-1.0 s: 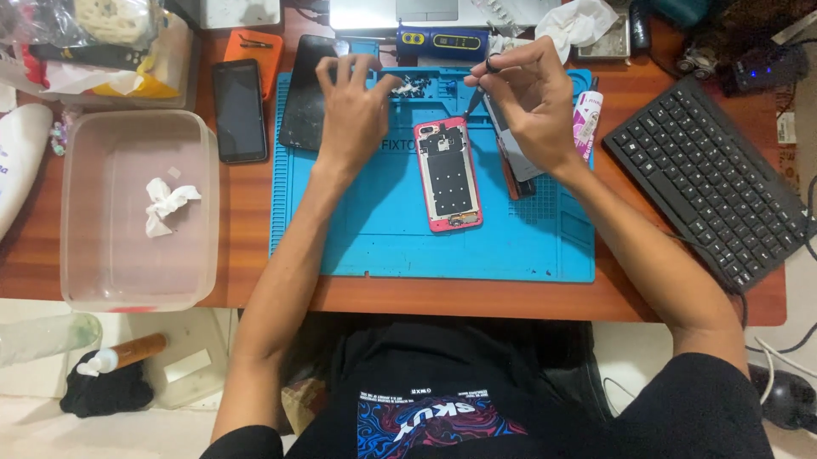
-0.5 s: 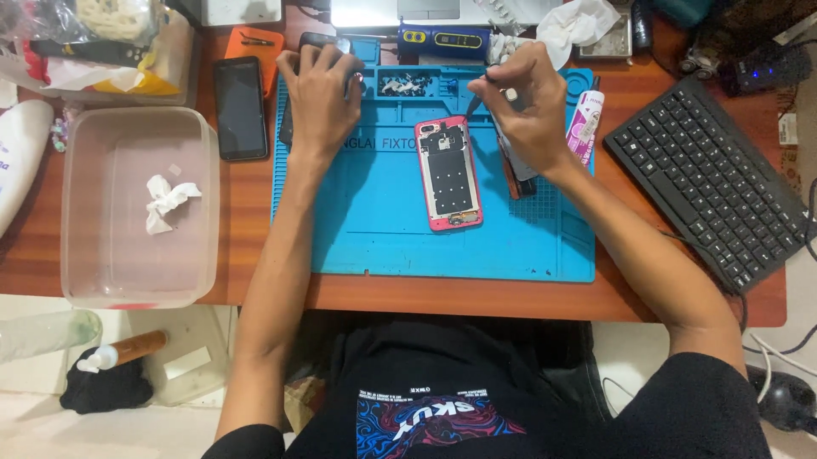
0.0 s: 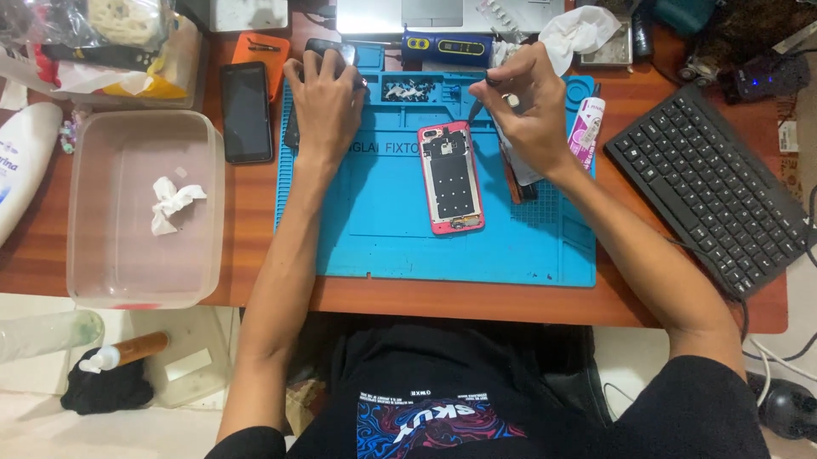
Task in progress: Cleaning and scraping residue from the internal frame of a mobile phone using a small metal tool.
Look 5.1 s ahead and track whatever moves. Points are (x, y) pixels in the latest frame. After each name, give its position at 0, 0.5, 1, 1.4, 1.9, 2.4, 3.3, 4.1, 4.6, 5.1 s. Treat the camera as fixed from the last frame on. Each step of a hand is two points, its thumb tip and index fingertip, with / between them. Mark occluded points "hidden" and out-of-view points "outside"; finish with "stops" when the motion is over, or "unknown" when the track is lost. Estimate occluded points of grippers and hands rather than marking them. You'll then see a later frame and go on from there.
small dark precision screwdriver: (480, 99) (481, 99) (479, 100) (472, 100) (473, 96) (478, 97) (470, 96) (483, 83) (487, 78) (466, 97)
left hand: (363, 88)/(351, 77) (363, 85)/(353, 78) (362, 80)/(356, 91) (371, 82)/(359, 86) (418, 99)/(409, 98) (448, 133)/(443, 122) (447, 134)/(446, 121) (435, 119)/(431, 115) (358, 72)/(348, 68) (365, 72)/(355, 76)
right hand: (478, 86)/(493, 74) (475, 89)/(491, 76) (476, 89)/(491, 78) (465, 98)/(480, 79) (480, 81)/(479, 67) (476, 84)/(490, 72) (469, 88)/(475, 63) (498, 66)/(515, 49) (505, 59)/(521, 40) (476, 80)/(485, 66)

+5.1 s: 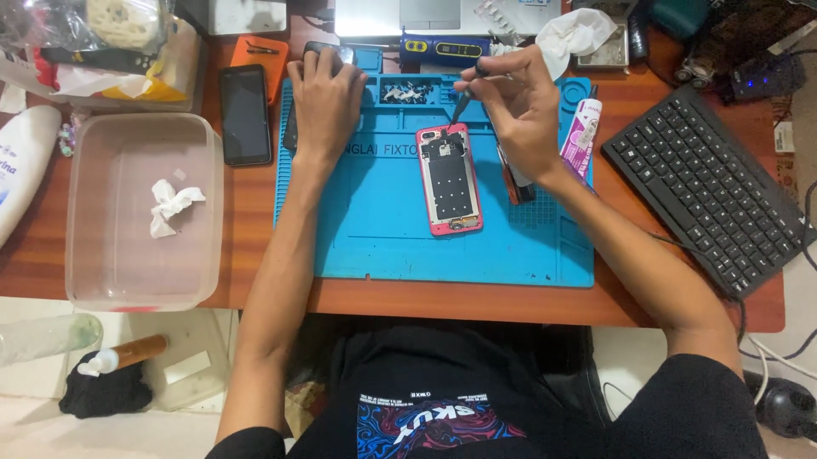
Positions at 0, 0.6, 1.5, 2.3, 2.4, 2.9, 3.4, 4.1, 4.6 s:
small dark precision screwdriver: (465, 98) (449, 105) (420, 108) (435, 105) (433, 102) (436, 101) (440, 88) (446, 84) (446, 85)
left hand: (365, 74)/(354, 78) (387, 85)/(377, 85) (442, 119)/(439, 94) (442, 126)/(442, 112) (448, 131)/(438, 122) (439, 135)/(434, 125) (423, 118)/(433, 115) (433, 123)/(429, 123) (442, 132)/(433, 119)
right hand: (475, 82)/(484, 67) (459, 91)/(463, 78) (420, 105)/(414, 92) (431, 92)/(438, 80) (434, 85)/(437, 75) (429, 86)/(434, 72) (441, 78)/(445, 60) (455, 63)/(464, 45) (456, 62)/(465, 43)

